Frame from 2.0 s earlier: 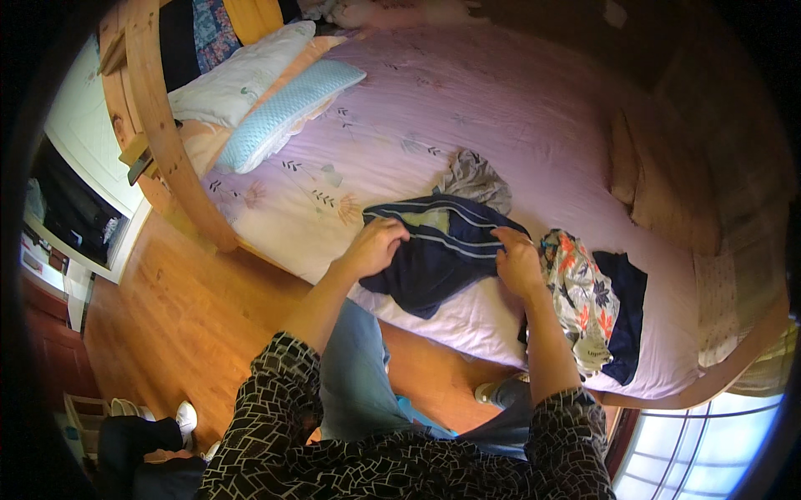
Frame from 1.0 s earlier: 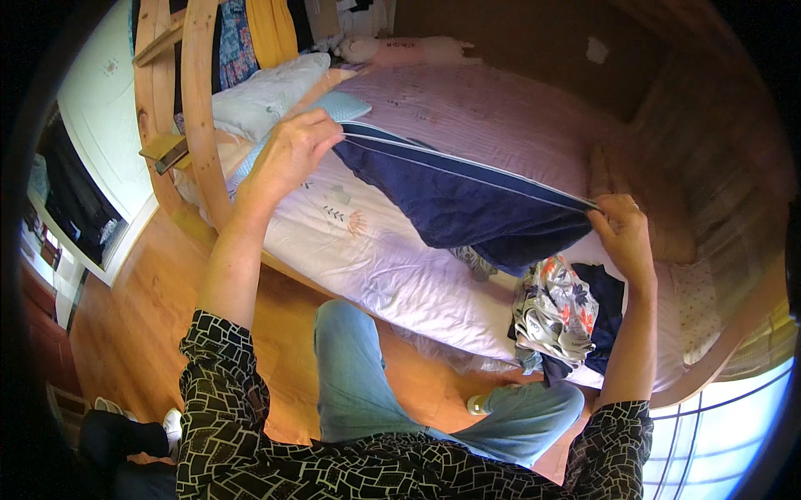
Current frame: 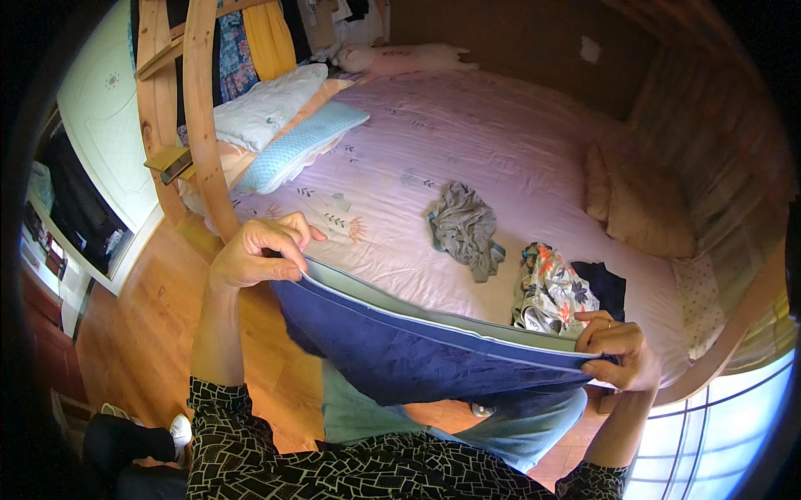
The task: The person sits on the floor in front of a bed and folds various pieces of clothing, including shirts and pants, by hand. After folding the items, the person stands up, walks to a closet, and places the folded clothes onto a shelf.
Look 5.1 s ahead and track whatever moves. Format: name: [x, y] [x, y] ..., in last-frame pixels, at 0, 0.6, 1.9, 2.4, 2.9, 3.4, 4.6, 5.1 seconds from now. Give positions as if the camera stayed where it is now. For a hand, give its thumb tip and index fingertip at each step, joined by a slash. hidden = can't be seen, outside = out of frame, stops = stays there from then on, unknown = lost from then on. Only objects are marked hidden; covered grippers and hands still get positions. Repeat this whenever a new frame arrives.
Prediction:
navy boxer briefs with striped waistband: [425, 352] [449, 291] [622, 244] [560, 282] stops
gray boxer briefs: [464, 229] [464, 229] [464, 229] [478, 221] [465, 246] [459, 263] [418, 299] [445, 282]
left hand: [290, 276]/[297, 270] [313, 190]/[302, 208] [589, 265]/[602, 262] [479, 271]/[480, 256] [432, 311]/[438, 296] [444, 301]/[458, 284] [389, 243]/[393, 237] [340, 219]/[365, 201]
right hand: [584, 378]/[591, 365] [598, 270]/[602, 280] [648, 286]/[644, 267] [604, 366]/[603, 358] [483, 320]/[485, 297] [455, 353]/[447, 333] [471, 371]/[470, 357] [566, 301]/[568, 295]

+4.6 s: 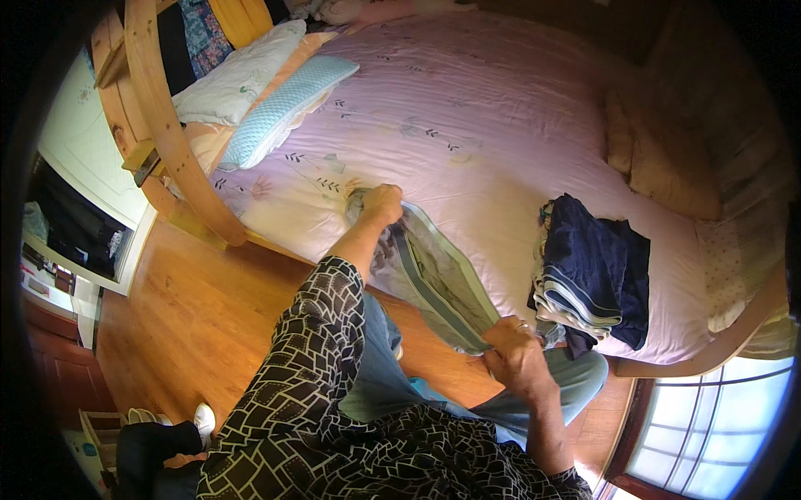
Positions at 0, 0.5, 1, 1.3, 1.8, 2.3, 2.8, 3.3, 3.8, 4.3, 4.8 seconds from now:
gray boxer briefs: [428, 275] [458, 271] [482, 307] [502, 250] [520, 380] [672, 194] [617, 273] [581, 256] [579, 271] [585, 266] [580, 262]
stack of folded underwear with floral piece: [566, 315] [566, 315] [566, 315] [566, 315] [566, 315] [566, 315] [566, 315] [566, 315] [563, 319] [561, 315] [555, 346]
plain dark navy garment: [632, 281] [632, 281] [632, 281] [632, 281] [632, 281] [632, 281] [632, 281] [632, 281] [616, 279] [614, 271] [620, 282]
left hand: [394, 205]/[398, 196] [329, 191]/[356, 166] [283, 255]/[324, 213] [359, 168]/[358, 165] [502, 326]/[500, 306] [641, 166]/[653, 150] [564, 305]/[575, 293] [565, 278]/[570, 259] [534, 251]/[524, 263] [542, 258]/[537, 264] [523, 295]/[525, 296]
right hand: [490, 354]/[489, 339] [600, 286]/[602, 278] [704, 212]/[704, 208] [662, 184]/[658, 185] [521, 333]/[545, 298] [709, 196]/[701, 163] [606, 338]/[605, 313] [573, 283]/[578, 269] [636, 306]/[641, 316] [614, 288]/[624, 302] [621, 305]/[627, 310]

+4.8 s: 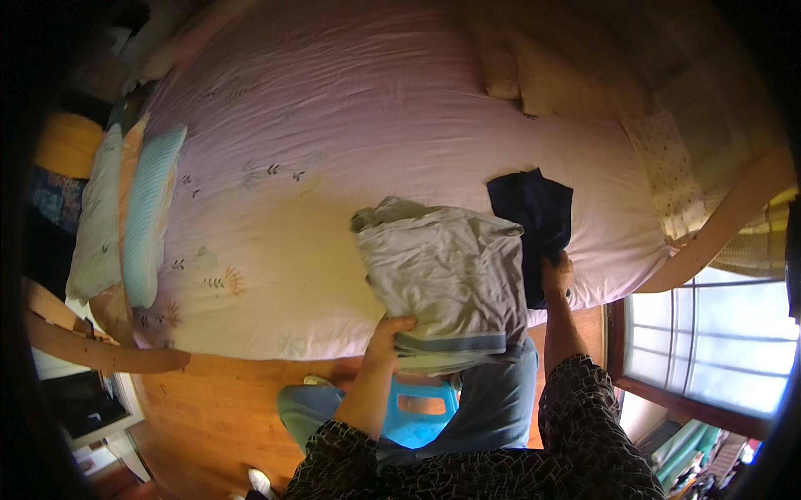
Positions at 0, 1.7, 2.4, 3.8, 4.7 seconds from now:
gray boxer briefs: [444, 278] [73, 377] hidden hidden hidden
stack of folded underwear with floral piece: [451, 360] [69, 360] hidden hidden hidden
plain dark navy garment: [536, 222] [120, 300] hidden hidden hidden
left hand: [403, 318]/[411, 309] [74, 415]/[73, 404] unknown
right hand: [541, 253]/[552, 253] [115, 284]/[118, 285] [72, 283]/[74, 280] unknown

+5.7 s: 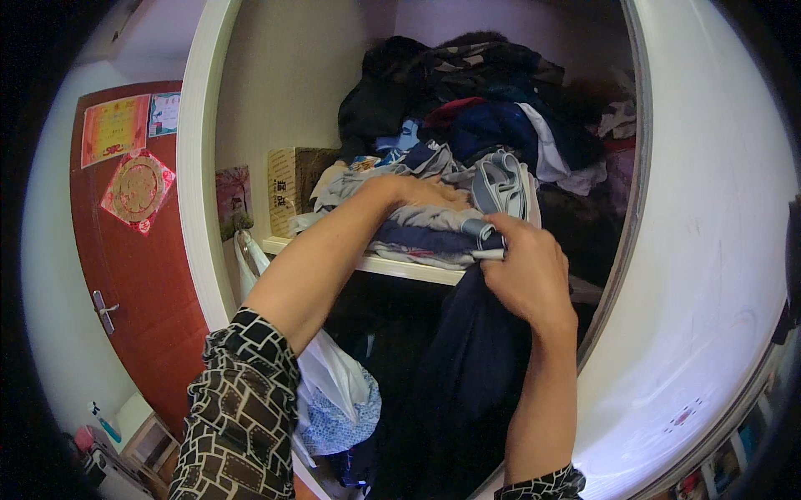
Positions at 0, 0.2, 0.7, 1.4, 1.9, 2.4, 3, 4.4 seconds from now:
navy boxer briefs with striped waistband: [423, 237] [424, 235] [393, 243] stops
gray boxer briefs: [432, 206] [429, 200] [410, 178] [408, 189] stops
plain dark navy garment: [482, 344] [484, 346] [493, 378] [511, 445] [460, 439] outside [439, 496] [358, 27]
left hand: [469, 212]/[466, 196] [466, 210]/[461, 192] [500, 213]/[503, 177] outside/[469, 473] [391, 413]/[399, 405] [444, 460]/[461, 440] outside/[417, 479] [261, 351]/[211, 298]
right hand: [499, 252]/[494, 226] [487, 253]/[490, 208] [515, 366]/[514, 313] [590, 301]/[583, 276] [575, 352]/[562, 351] outside/[515, 488] outside/[452, 464] [384, 16]/outside

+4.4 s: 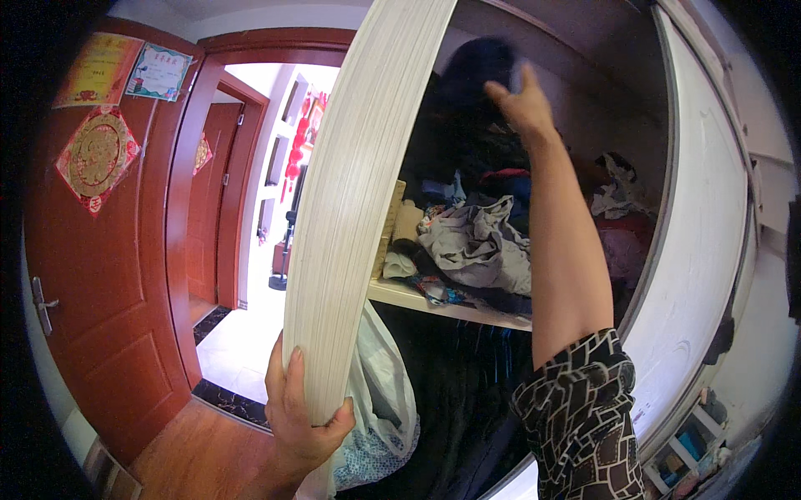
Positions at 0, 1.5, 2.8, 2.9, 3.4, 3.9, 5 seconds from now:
navy boxer briefs with striped waistband: [512, 301] [512, 301] [512, 301] [516, 286] [493, 275] [510, 283] [510, 283]
gray boxer briefs: [482, 246] [482, 246] [482, 246] [512, 241] [504, 237] [518, 244] [471, 239]
stack of folded underwear with floral piece: [451, 291] [451, 291] [451, 291] [506, 294] [490, 286] [503, 296] [503, 296]
plain dark navy garment: [476, 77] [438, 126] stops
left hand: [344, 402]/[306, 350] [322, 394]/[284, 340] [496, 309]/[494, 242] [501, 304]/[495, 244] [481, 297]/[473, 253] [536, 233]/[528, 201] [518, 257]/[515, 243]
right hand: [503, 80]/[538, 66] outside [541, 319]/[563, 269] [536, 282]/[546, 252] [521, 279]/[524, 260] [523, 285]/[534, 253] [523, 244]/[523, 240]

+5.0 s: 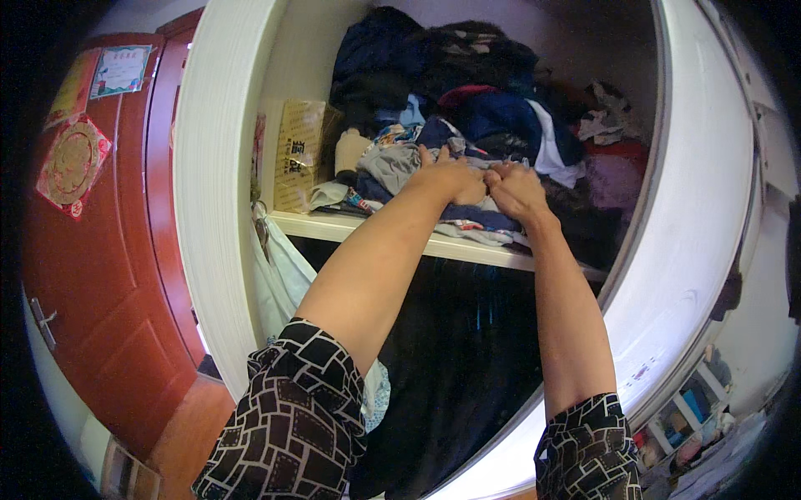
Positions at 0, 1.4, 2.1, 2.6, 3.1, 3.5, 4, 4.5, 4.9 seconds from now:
gray boxer briefs: [432, 172] [457, 176] [488, 181] hidden hidden hidden hidden hidden hidden
left hand: [485, 188]/[484, 174] [465, 180]/[452, 158] [438, 138]/[433, 123] [540, 454]/[550, 441] unknown
right hand: [490, 172]/[493, 170] [488, 174]/[510, 151] outside unknown

